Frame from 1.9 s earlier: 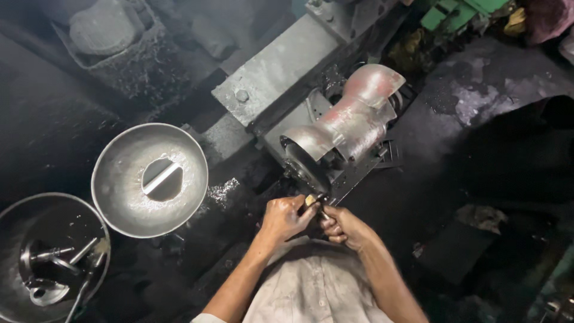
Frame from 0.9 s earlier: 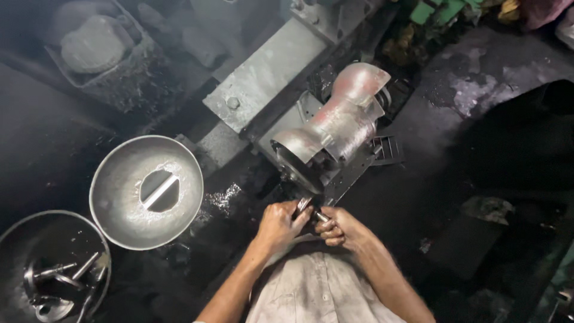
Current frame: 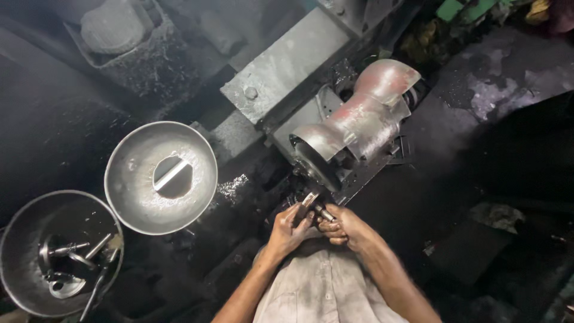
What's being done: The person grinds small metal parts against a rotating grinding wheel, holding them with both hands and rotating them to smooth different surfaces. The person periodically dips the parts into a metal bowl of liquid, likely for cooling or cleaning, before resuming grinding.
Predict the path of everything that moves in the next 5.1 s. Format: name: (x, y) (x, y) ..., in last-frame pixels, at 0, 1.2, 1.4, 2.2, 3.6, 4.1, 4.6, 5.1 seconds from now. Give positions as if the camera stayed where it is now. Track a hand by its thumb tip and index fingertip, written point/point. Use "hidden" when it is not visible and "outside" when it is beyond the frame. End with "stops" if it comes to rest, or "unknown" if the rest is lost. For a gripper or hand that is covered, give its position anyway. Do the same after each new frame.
steel crankshaft half (disc with shaft): (311, 205) (326, 206) (325, 204) (317, 203) (311, 203) (314, 197) (319, 203) (322, 194)
left hand: (313, 216)/(312, 206) (329, 200)/(315, 203) (324, 215)/(319, 201) (315, 208)/(309, 205) (308, 212)/(305, 202) (310, 207)/(309, 198) (319, 204)/(313, 205) (319, 205)/(315, 198)
right hand: (328, 204)/(322, 220) (338, 206)/(332, 218) (340, 204)/(335, 219) (329, 202)/(328, 215) (325, 202)/(320, 215) (329, 199)/(324, 211) (333, 203)/(328, 218) (335, 205)/(326, 213)

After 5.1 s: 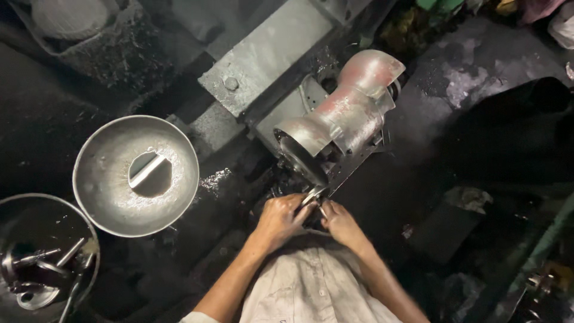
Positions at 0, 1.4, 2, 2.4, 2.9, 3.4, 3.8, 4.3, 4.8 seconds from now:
steel crankshaft half (disc with shaft): (315, 197) (309, 206) (305, 213) (305, 202) (308, 203) (320, 205) (305, 211) (302, 203) (316, 210)
left hand: (313, 209)/(308, 202) (315, 208)/(305, 209) (306, 225)/(302, 208) (303, 210)/(301, 202) (311, 201)/(299, 207) (322, 208)/(312, 207) (301, 227)/(298, 218) (300, 211)/(290, 217) (318, 204)/(302, 210)
right hand: (327, 207)/(318, 215) (321, 208)/(318, 221) (319, 210)/(310, 224) (318, 202)/(315, 215) (320, 205)/(315, 218) (327, 214)/(320, 222) (320, 210)/(313, 228) (317, 205)/(312, 222) (325, 210)/(327, 223)

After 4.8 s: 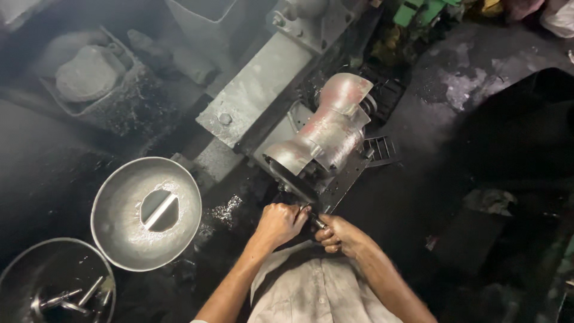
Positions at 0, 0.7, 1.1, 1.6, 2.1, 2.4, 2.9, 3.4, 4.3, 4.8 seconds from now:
steel crankshaft half (disc with shaft): (310, 216) (292, 210) (300, 208) (325, 213) (323, 202) (309, 197) (306, 197) (307, 205) (309, 206) (314, 211)
left hand: (309, 209)/(295, 218) (292, 216)/(289, 215) (300, 204)/(291, 211) (308, 210)/(313, 211) (312, 208)/(315, 199) (292, 197)/(303, 196) (293, 193)/(302, 196) (292, 192)/(308, 195) (292, 189)/(307, 190) (303, 210)/(313, 209)
right hand: (322, 215)/(325, 227) (306, 207)/(303, 222) (312, 208)/(308, 223) (327, 211)/(326, 209) (326, 204)/(324, 193) (315, 196)/(312, 192) (312, 206)/(309, 198) (316, 207)/(313, 199) (318, 199)/(316, 191) (319, 216)/(317, 208)

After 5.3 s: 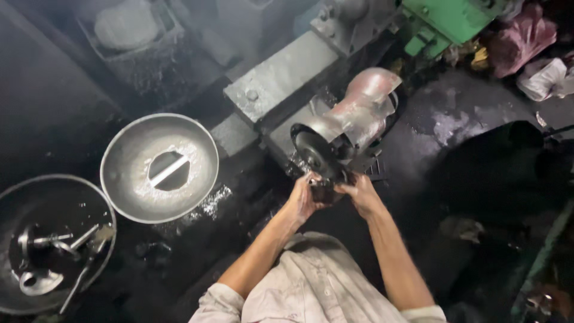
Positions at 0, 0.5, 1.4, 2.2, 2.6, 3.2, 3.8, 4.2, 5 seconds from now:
steel crankshaft half (disc with shaft): (326, 188) (326, 190) (324, 192) (328, 192) (326, 207) (313, 191) (318, 188) (320, 195) (318, 188)
left hand: (316, 176)/(328, 180) (315, 184)/(325, 188) (313, 179)/(320, 184) (315, 182)/(326, 187) (311, 196)/(325, 200) (302, 180)/(315, 182) (304, 178)/(316, 182) (309, 182)/(322, 189) (308, 176)/(321, 182)
right hand: (336, 187)/(334, 168) (337, 200)/(334, 184) (332, 198)/(329, 184) (338, 195)/(337, 179) (331, 215)/(329, 200) (322, 199)/(319, 188) (328, 196)/(327, 189) (329, 200)/(328, 185) (328, 193)/(327, 188)

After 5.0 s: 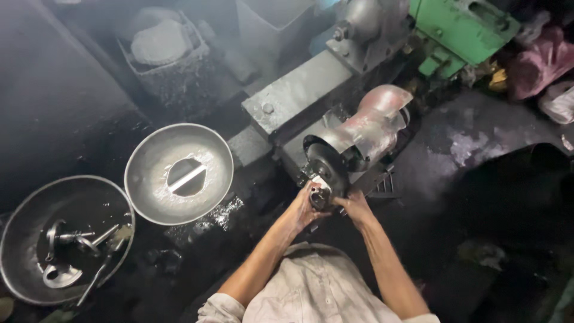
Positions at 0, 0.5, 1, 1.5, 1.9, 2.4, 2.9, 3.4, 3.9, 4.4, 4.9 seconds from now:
steel crankshaft half (disc with shaft): (323, 195) (332, 201) (331, 213) (328, 198) (327, 198) (326, 196) (324, 198) (323, 193) (335, 212) (327, 201) (333, 208)
left hand: (313, 183)/(325, 188) (317, 191)/(323, 191) (325, 212)/(327, 211) (314, 183)/(329, 191) (311, 184)/(324, 190) (318, 186)/(329, 190) (311, 188)/(324, 193) (312, 179)/(326, 185) (328, 215)/(322, 204) (316, 188)/(328, 195) (319, 188)/(331, 192)
right hand: (333, 200)/(331, 194) (340, 212)/(336, 193) (341, 222)/(340, 198) (334, 201)/(334, 186) (331, 203)/(331, 190) (333, 203)/(332, 193) (330, 205)/(330, 194) (334, 197)/(337, 179) (343, 219)/(342, 198) (335, 206)/(337, 191) (339, 211)/(332, 194)

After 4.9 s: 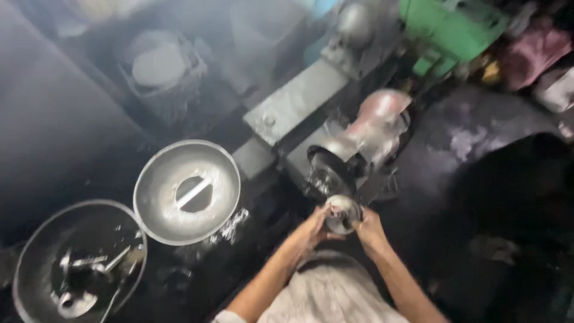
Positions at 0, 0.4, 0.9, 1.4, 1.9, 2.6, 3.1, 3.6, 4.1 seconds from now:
steel crankshaft half (disc with shaft): (342, 214) (336, 204) (337, 208) (341, 214) (339, 217) (342, 219) (338, 206) (340, 206) (338, 210)
left hand: (327, 194)/(339, 198) (325, 191)/(337, 196) (330, 196)/(335, 196) (332, 200)/(336, 200) (325, 196)/(339, 200) (335, 220)/(337, 214) (325, 191)/(336, 195) (324, 192)/(333, 193) (323, 188)/(339, 194)
right hand: (347, 217)/(341, 200) (346, 206)/(343, 197) (349, 209)/(349, 198) (350, 214)/(346, 206) (346, 214)/(344, 194) (352, 222)/(346, 211) (345, 211)/(344, 196) stops

